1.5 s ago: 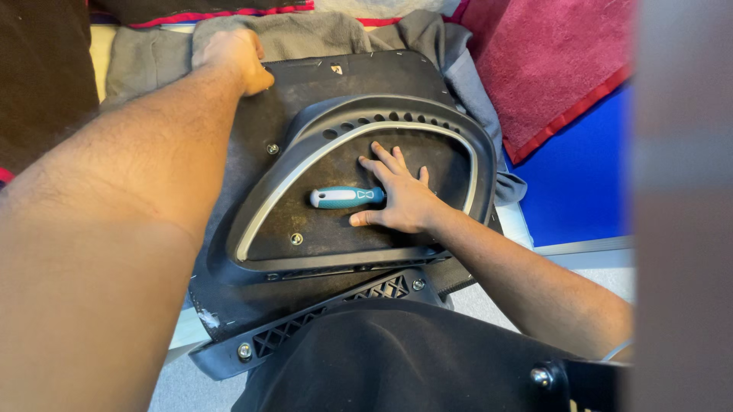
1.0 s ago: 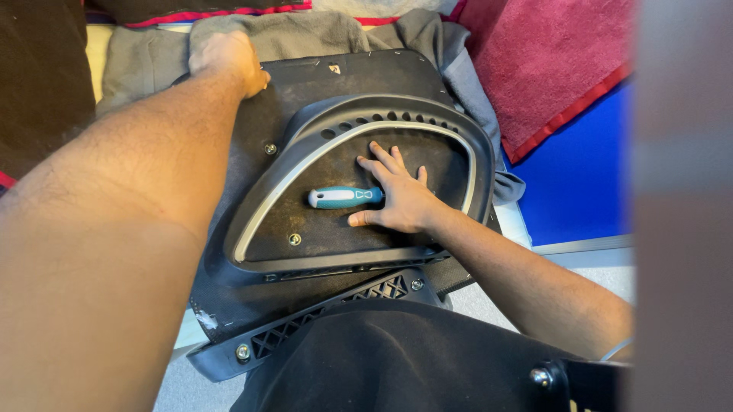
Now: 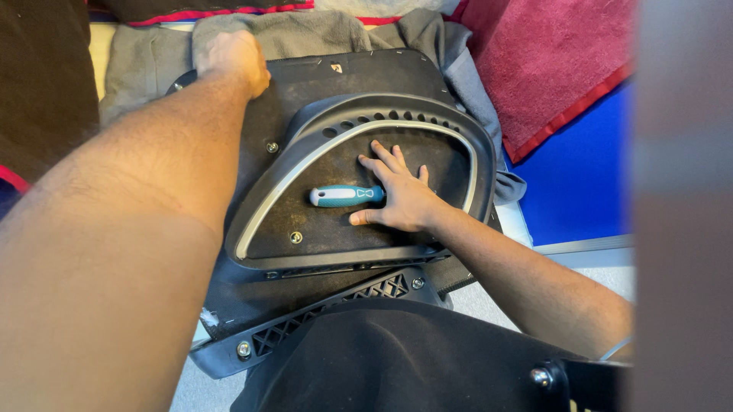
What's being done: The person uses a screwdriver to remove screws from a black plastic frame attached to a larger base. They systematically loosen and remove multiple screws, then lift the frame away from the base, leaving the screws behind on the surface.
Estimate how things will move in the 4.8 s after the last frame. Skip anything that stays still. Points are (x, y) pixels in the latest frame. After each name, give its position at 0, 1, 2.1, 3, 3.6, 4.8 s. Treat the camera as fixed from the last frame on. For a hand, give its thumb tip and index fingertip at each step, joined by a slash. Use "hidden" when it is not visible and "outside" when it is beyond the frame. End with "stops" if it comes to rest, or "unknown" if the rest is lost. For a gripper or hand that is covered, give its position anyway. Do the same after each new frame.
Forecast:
left hand: (266, 77)/(258, 64) (267, 66)/(240, 48) (258, 78)/(267, 71) (259, 88)/(270, 76) (269, 77)/(258, 64) (306, 59)/(303, 53)

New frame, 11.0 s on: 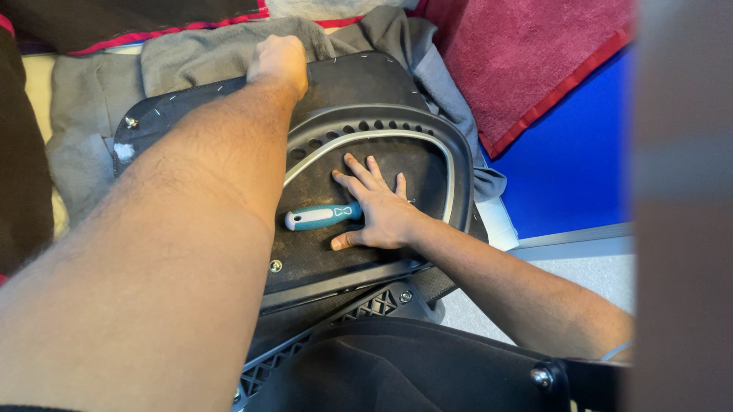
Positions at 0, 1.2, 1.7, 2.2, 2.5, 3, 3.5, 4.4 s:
left hand: (295, 78)/(296, 63) (297, 74)/(293, 61) (304, 84)/(308, 82) (303, 77)/(296, 56) (308, 76)/(302, 57) (301, 81)/(302, 69) (300, 86)/(313, 57) (268, 241)/(225, 191)

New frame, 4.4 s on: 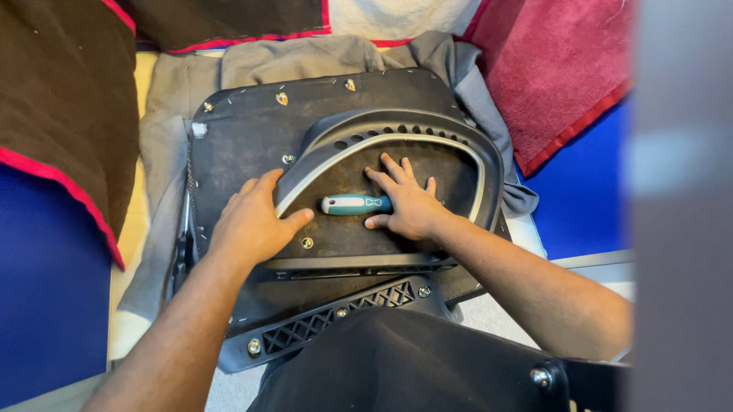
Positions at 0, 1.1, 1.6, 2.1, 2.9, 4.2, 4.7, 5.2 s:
black plastic armrest frame: (380, 124) (379, 77) (379, 91) (379, 91) (379, 91) (363, 85) (362, 86) (343, 148)
teal and white screwdriver: (371, 204) (371, 204) (360, 191) (367, 147) (460, 240) (439, 222) (442, 207) (495, 156)
left hand: (307, 217)/(277, 172) (287, 147)/(273, 110) (216, 171)/(206, 164) (244, 286)/(241, 274) (283, 229)/(253, 211) (259, 170)/(238, 164) (261, 171)/(235, 163) (246, 145)/(196, 112)
right hand: (367, 229)/(367, 172) (453, 171)/(465, 153) (375, 195)/(344, 159) (376, 144)/(375, 125) (441, 212)/(443, 200) (420, 204)/(426, 206) (425, 187)/(430, 188) (499, 114)/(481, 121)

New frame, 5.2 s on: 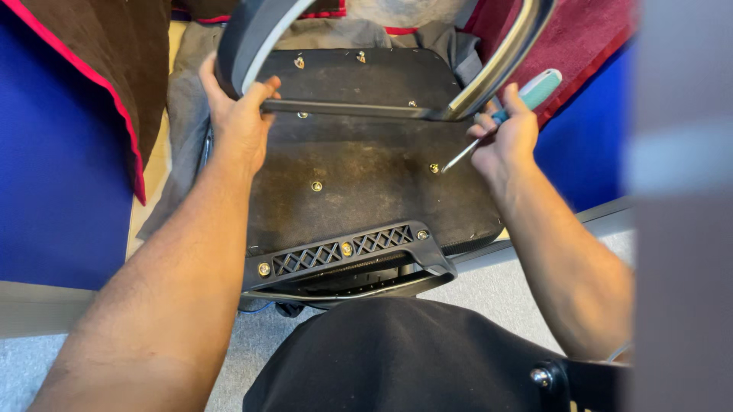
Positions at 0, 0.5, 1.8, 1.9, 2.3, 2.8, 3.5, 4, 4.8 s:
black plastic armrest frame: (361, 110) (366, 48) (369, 196) (371, 197) (385, 205) (389, 207) (399, 203) stops
teal and white screwdriver: (510, 110) (511, 121) (486, 159) (488, 155) (499, 147) (444, 104) (398, 125) (393, 126) (389, 128)
left hand: (271, 89)/(226, 54) (231, 74)/(188, 32) (227, 111)/(215, 103) (228, 123)/(212, 111) (253, 152)/(187, 123) (338, 191)/(344, 187) (354, 188)/(353, 192) stops
right hand: (515, 80)/(496, 89) (533, 96)/(510, 94) (474, 152)/(477, 144) (474, 151)/(477, 143) (485, 141)/(486, 139) (440, 104)/(440, 77) (388, 132)/(435, 72) (374, 136)/(426, 77) (378, 133)/(417, 77)

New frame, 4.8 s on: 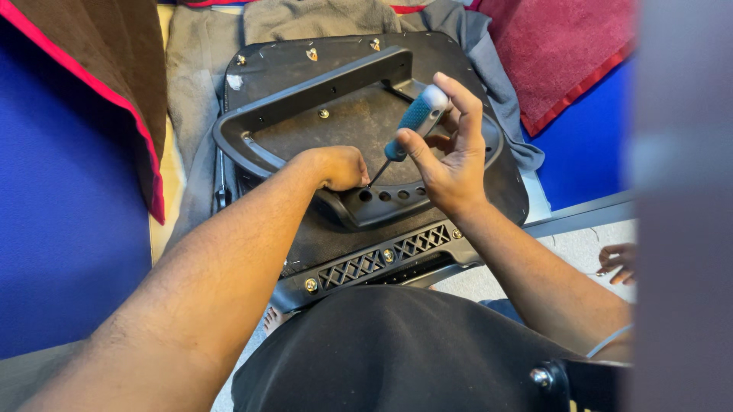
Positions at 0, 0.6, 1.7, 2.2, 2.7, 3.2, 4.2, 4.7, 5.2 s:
right hand: (397, 137)/(439, 79) (410, 127)/(430, 76) (416, 110)/(426, 80) (424, 111)/(430, 79) (419, 114)/(427, 82) (408, 115)/(428, 76) (424, 111)/(432, 79) (417, 105)/(429, 71) (408, 112)/(424, 71)

